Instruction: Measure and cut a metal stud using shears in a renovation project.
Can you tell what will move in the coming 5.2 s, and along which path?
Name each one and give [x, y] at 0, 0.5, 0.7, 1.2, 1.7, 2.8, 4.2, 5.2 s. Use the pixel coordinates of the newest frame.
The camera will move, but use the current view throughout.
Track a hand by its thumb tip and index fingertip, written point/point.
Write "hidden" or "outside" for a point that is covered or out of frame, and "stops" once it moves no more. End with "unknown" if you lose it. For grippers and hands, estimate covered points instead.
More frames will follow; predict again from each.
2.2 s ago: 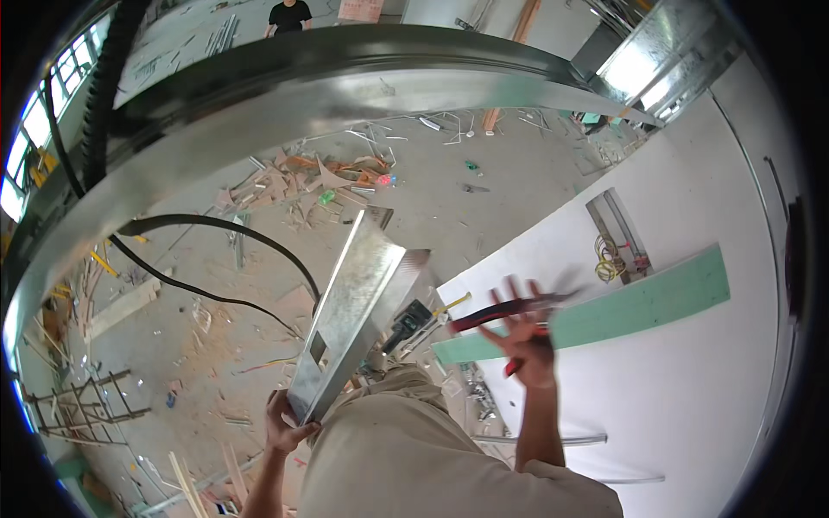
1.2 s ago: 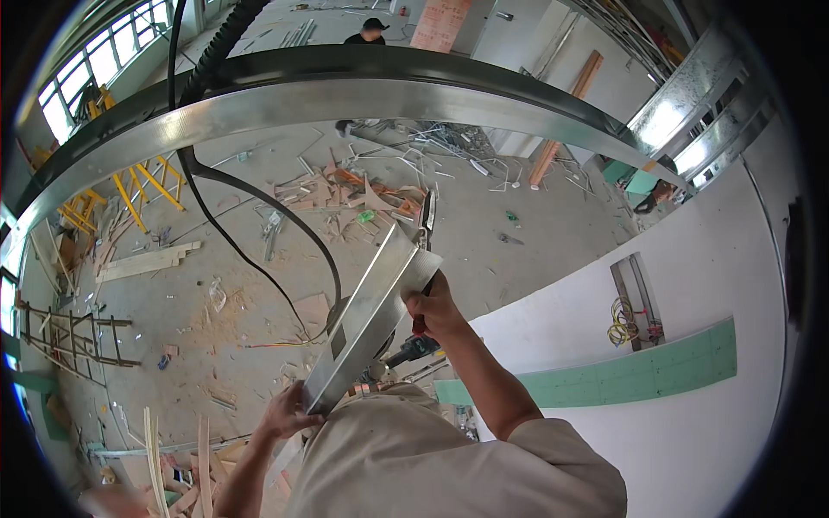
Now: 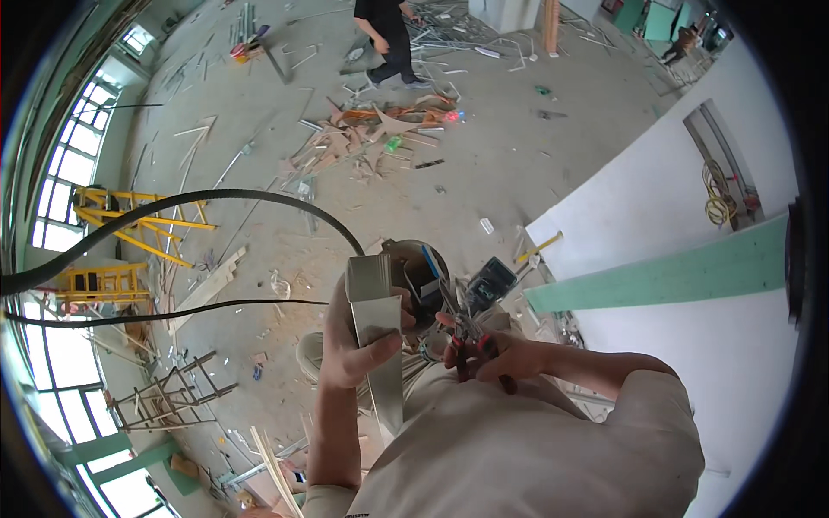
silver metal stud: [380, 334] [406, 332] [411, 334] [410, 341] [413, 333] [416, 330] [374, 346] [384, 341]
red-handled metal shears: [464, 334] [466, 267] [467, 270] [459, 271] [463, 265] [468, 264] [462, 274] [467, 260]
left hand: [397, 339]/[383, 278] [422, 372]/[420, 281] [441, 379]/[423, 280] [459, 374]/[421, 283] [453, 351]/[424, 287] [441, 347]/[432, 286] [335, 334]/[426, 313] [337, 287]/[450, 305]
right hand: [480, 377]/[443, 332] [515, 303]/[476, 246] [521, 301]/[482, 244] [520, 299]/[476, 241] [514, 287]/[488, 257] [500, 278]/[492, 261] [493, 285]/[471, 268] [509, 292]/[485, 284]

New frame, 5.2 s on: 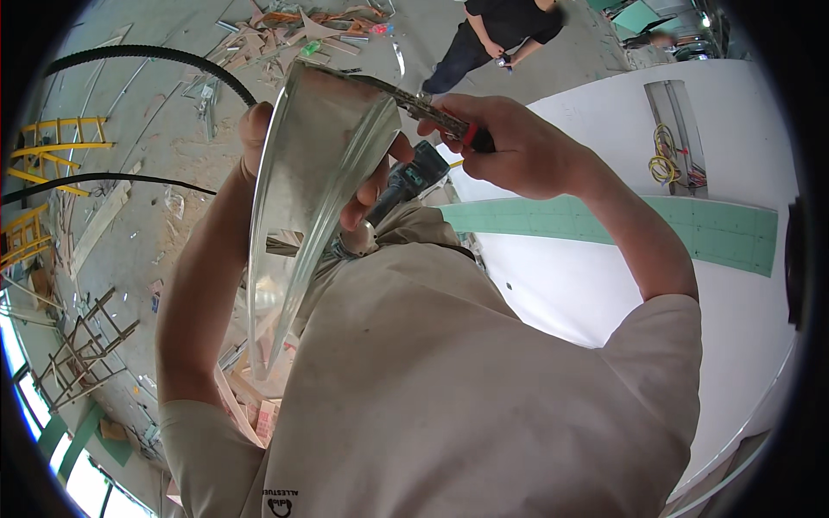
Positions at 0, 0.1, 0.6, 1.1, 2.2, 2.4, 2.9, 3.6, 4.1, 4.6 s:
silver metal stud: [307, 201] [306, 202] [311, 206] [319, 213] [320, 215] [311, 242] [323, 160] [343, 122] [289, 137] [296, 124]
red-handled metal shears: [427, 113] [426, 113] [432, 121] [428, 124] [410, 127] [381, 135] [395, 124] [395, 113] [384, 97] [419, 97]
left hand: [247, 107]/[407, 158] [245, 100]/[404, 155] [257, 105]/[414, 165] [266, 109]/[417, 172] [287, 152]/[401, 178] [330, 188]/[329, 143] [311, 118]/[306, 128] [318, 111]/[316, 126] [299, 132]/[301, 126] [289, 148]/[310, 140]
right hand: [477, 161]/[447, 146] [477, 159]/[448, 146] [470, 162]/[458, 154] [459, 162]/[446, 154] [441, 163]/[433, 158] [434, 171]/[428, 159] [436, 161]/[420, 150] [426, 145]/[429, 143] [430, 117]/[430, 109] [466, 129]/[449, 111]

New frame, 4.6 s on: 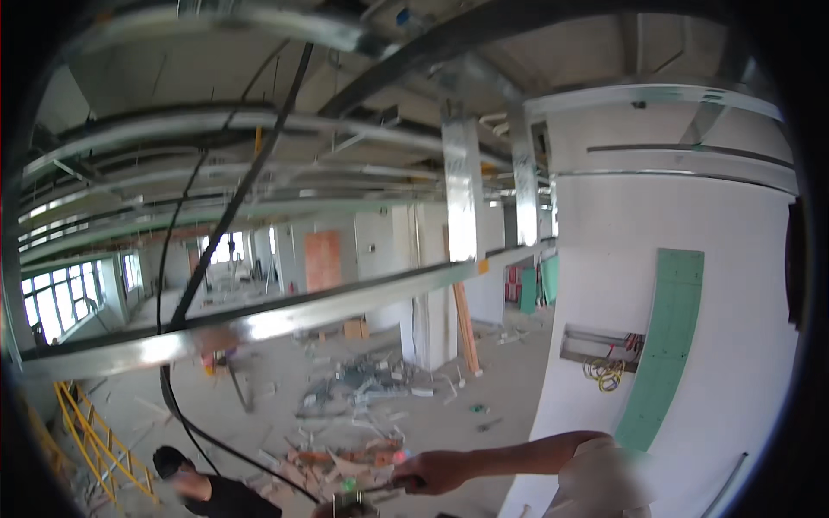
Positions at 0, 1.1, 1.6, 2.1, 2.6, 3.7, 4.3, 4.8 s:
silver metal stud: [350, 505] outside outside outside outside outside outside outside
red-handled metal shears: [389, 486] [389, 476] [386, 481] [378, 487] [381, 484] [337, 513] outside outside
left hand: [349, 513]/[357, 511] [354, 497]/[362, 493] [357, 503]/[366, 496] [354, 512]/[363, 506] [367, 515]/[377, 511] outside outside outside
right hand: [411, 489]/[402, 486] [407, 480]/[399, 477] [405, 486]/[393, 481] [403, 487]/[387, 484] [403, 482]/[381, 479] [358, 498]/[332, 493] [345, 502]/[327, 500] outside

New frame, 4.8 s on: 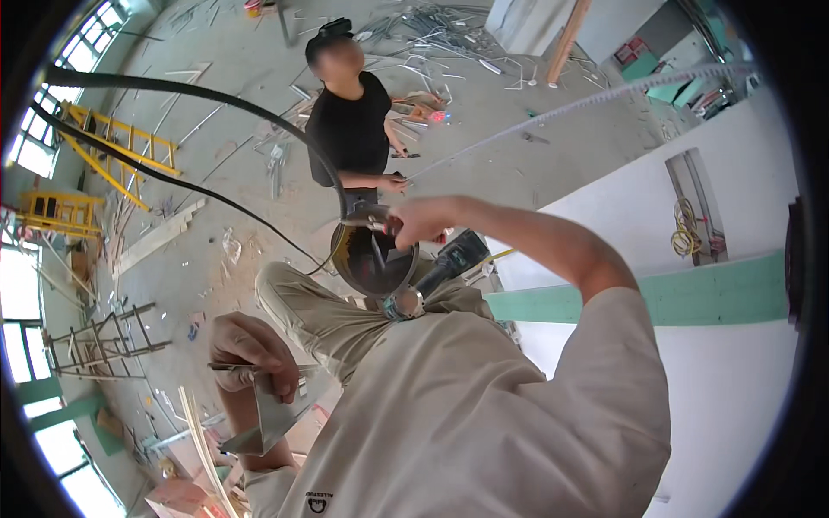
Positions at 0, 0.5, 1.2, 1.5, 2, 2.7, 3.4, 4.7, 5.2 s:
tape measure: [551, 115] [551, 115] [697, 112] [712, 65] hidden [723, 54] [713, 39] [717, 68] [723, 66]
left hand: [253, 381]/[278, 371] [297, 383]/[285, 357] [270, 350]/[284, 343] [277, 344]/[289, 332] [294, 314]/[301, 297] [285, 324]/[287, 311] [290, 336]/[303, 332] [287, 327]/[299, 327] [283, 354]/[294, 338]
right hand: [404, 249]/[410, 243] [359, 260]/[367, 258] [633, 115]/[642, 103] [656, 73]/[648, 63] [695, 84]/[677, 81] unknown

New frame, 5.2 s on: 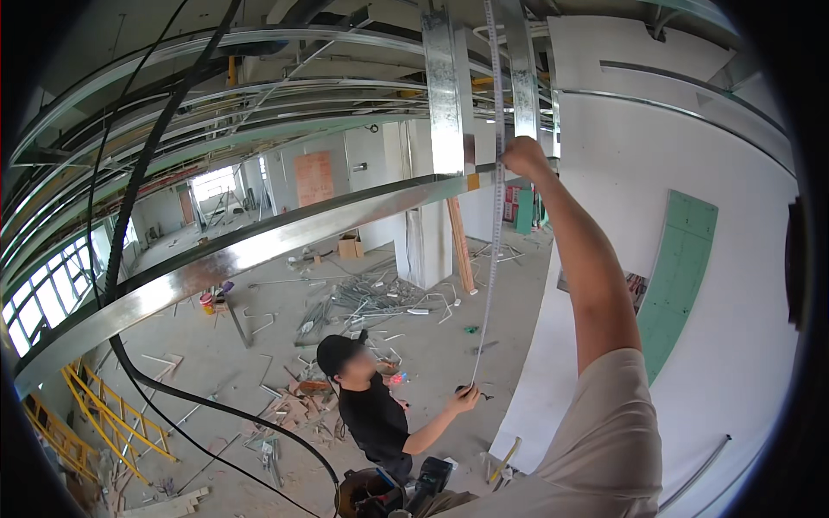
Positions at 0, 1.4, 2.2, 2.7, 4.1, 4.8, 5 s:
silver metal stud: hidden outside [298, 447] [238, 292] [196, 263] [289, 204] [296, 181]
left hand: outside outside outside/[251, 486] outside/[293, 480] [229, 368]/[249, 343] [370, 331]/[360, 303] [372, 319]/[371, 306]
right hand: [506, 154]/[511, 155] [497, 155]/[498, 138] outside/[281, 489] [248, 344]/[208, 300] [291, 458]/[293, 421] [401, 429]/[408, 399] [409, 432]/[415, 400]

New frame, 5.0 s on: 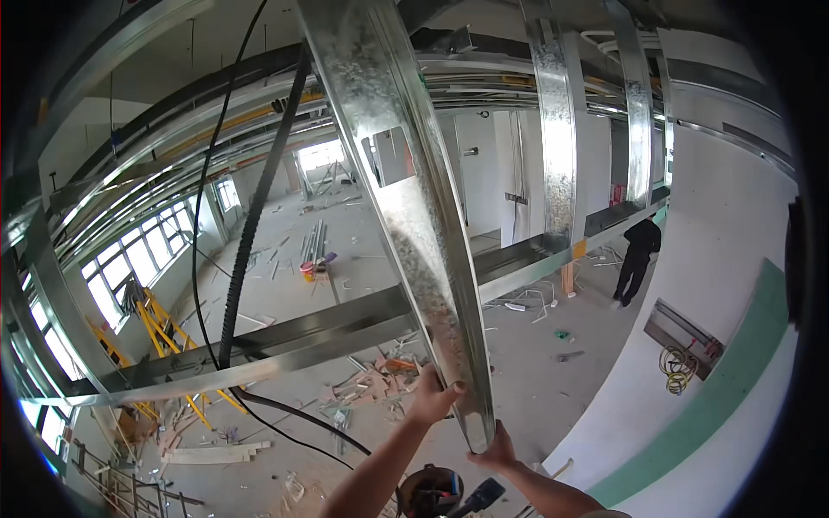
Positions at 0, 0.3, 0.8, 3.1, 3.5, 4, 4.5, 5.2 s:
silver metal stud: [408, 214] [404, 222] [401, 239] [431, 333] [465, 301] [508, 373] [423, 389] [369, 420]
left hand: [463, 383]/[466, 361] [447, 369]/[446, 373] [406, 337]/[418, 334] [398, 350]/[412, 354] [451, 419]/[461, 392] [474, 419]/[482, 397] [393, 436]/[403, 411] [302, 492]/[312, 477]
right hand: [471, 451]/[486, 425] [465, 461]/[483, 431] [443, 475]/[465, 444] [432, 465]/[455, 434] [451, 476]/[475, 450] [437, 461]/[463, 442] [390, 489]/[396, 476] [369, 502]/[372, 501]

